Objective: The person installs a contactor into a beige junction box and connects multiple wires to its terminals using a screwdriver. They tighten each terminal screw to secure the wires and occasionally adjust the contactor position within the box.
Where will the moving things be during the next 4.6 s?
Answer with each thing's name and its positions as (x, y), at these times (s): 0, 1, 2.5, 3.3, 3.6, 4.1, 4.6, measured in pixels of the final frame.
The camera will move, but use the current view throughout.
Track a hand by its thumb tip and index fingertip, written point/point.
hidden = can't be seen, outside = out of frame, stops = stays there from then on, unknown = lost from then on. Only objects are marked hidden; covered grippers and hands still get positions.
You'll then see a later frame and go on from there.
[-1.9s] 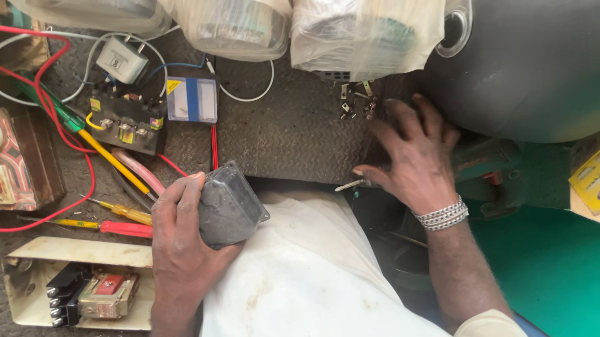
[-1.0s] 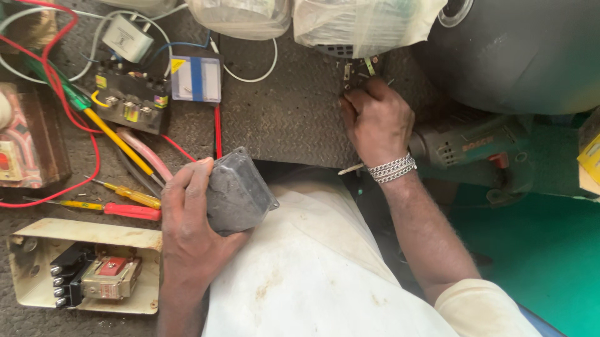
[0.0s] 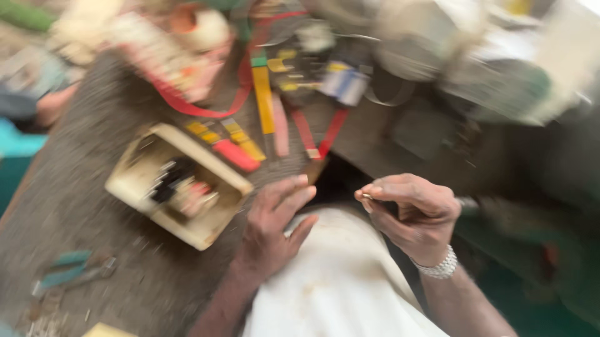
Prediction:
left hand: (314, 219)/(310, 191) (235, 252)/(226, 248) stops
right hand: (368, 204)/(374, 192) (235, 168)/(226, 164) (239, 173)/(234, 164) (242, 168)/(249, 162) (239, 166)/(245, 161) (232, 174)/(233, 164) (234, 174)/(228, 166)

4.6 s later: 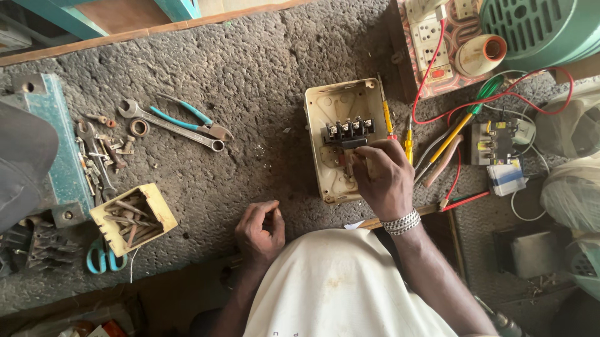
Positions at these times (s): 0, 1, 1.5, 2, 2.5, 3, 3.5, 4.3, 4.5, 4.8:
red-handled screwdriver: (388, 120) (391, 134) (457, 137) (405, 123) (403, 127) (398, 136) (391, 134) (400, 143) stops
left hand: (276, 210)/(275, 202) (268, 199)/(266, 192) (387, 152)/(407, 124) (375, 140)/(381, 125) (370, 144)/(375, 130) (366, 149)/(377, 138) (377, 147)/(379, 132) (375, 147)/(381, 140) (375, 149)/(381, 139) (369, 149)/(379, 139)
right hand: (356, 158)/(360, 150) (394, 158)/(404, 135) (491, 127)/(535, 93) (414, 114)/(435, 82) (411, 125)/(427, 91) (395, 132)/(421, 106) (375, 143)/(425, 111) (383, 140)/(417, 113) (387, 147)/(419, 115) (386, 151)/(431, 127)

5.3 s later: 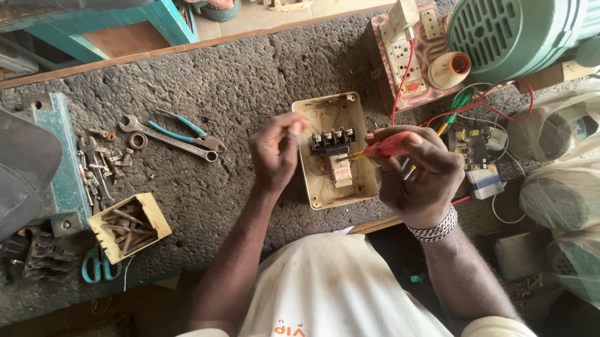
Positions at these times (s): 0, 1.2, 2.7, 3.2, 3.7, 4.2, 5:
beige junction box: (335, 151) (307, 161) (314, 160) (317, 158) (322, 154) (327, 152) (333, 149)
red-handled screwdriver: (377, 150) (361, 222) (364, 219) (366, 214) (371, 205) (376, 201) (390, 155)
left hand: (298, 120)/(304, 118) (303, 181)/(297, 169) (314, 176)/(301, 166) (314, 174)/(304, 165) (319, 160)/(312, 147) (321, 167)/(308, 140) (320, 164)/(324, 141)
right hand: (377, 150)/(406, 124) (345, 220)/(352, 198) (349, 215)/(355, 197) (351, 209)/(356, 193) (356, 201)/(361, 187) (360, 194)/(363, 180) (443, 148)/(426, 137)

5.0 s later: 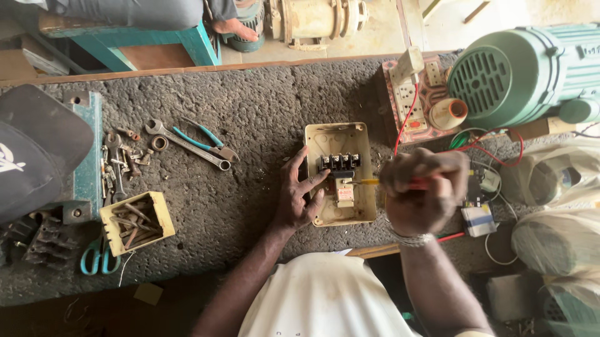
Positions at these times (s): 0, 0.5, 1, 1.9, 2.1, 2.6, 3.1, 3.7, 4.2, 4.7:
red-handled screwdriver: (394, 183) (392, 186) (390, 187) (387, 179) (401, 180) (394, 179) (399, 186) (395, 170) (371, 200) (365, 205)
left hand: (326, 188)/(331, 168) (326, 191)/(329, 170) (326, 190)/(330, 169) (320, 195)/(329, 170) (317, 196)/(324, 172) (316, 197)/(325, 183) (316, 199)/(323, 184) (318, 190)/(313, 166) (335, 181)/(329, 169) (330, 180)/(324, 167)
right hand: (442, 181)/(427, 170) (435, 190)/(416, 176) (425, 188)/(392, 196) (415, 166)/(401, 175) (407, 199)/(401, 198) (407, 189)/(392, 198) (395, 202)/(390, 208) (421, 165)/(391, 167) (365, 200)/(374, 178) (358, 212)/(365, 185)

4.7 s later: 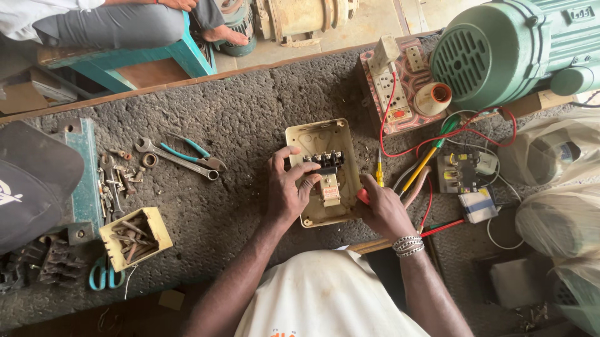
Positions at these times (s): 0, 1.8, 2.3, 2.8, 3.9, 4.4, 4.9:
beige junction box: (324, 173) (319, 192) stops
red-handled screwdriver: (365, 198) (376, 138) (382, 156) stops
black contactor with yellow and blue wires: (458, 172) (458, 172) (475, 165) (462, 165) (321, 172) (323, 179) (322, 178)
left hand: (322, 177)/(316, 165) (298, 178)/(292, 139) unknown
right hand: (357, 206)/(361, 178) (383, 152)/(385, 135) (433, 170)/(469, 152) (436, 173)/(482, 160) (350, 208)/(350, 154) (357, 183)/(363, 154) (363, 178)/(366, 177)

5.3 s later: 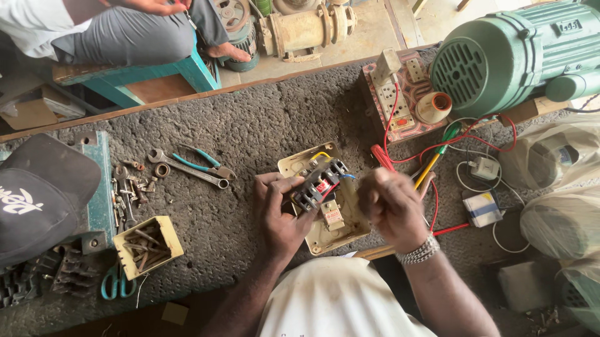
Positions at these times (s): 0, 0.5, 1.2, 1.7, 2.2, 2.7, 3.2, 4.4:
red-handled screwdriver: (384, 160) (384, 160) (384, 160) (384, 160) (384, 160) (384, 160) (395, 175) (378, 196)
black contactor with yellow and blue wires: (320, 184) (318, 165) (323, 199) (325, 205) (326, 203) (327, 199) (328, 191) (338, 197)
left hand: (322, 197)/(298, 180) (322, 183)/(302, 159) (306, 215)/(303, 195) (308, 223)/(308, 203) (296, 225)/(313, 190) (299, 219)/(323, 185) (305, 214)/(324, 180) (309, 215)/(331, 186)
right hand: (383, 173)/(380, 198) (348, 172)/(342, 133) (341, 194)/(331, 176) (345, 202)/(335, 184) (348, 200)/(336, 182) (381, 234)/(394, 203) (395, 180)/(400, 164) (394, 201)/(432, 193)

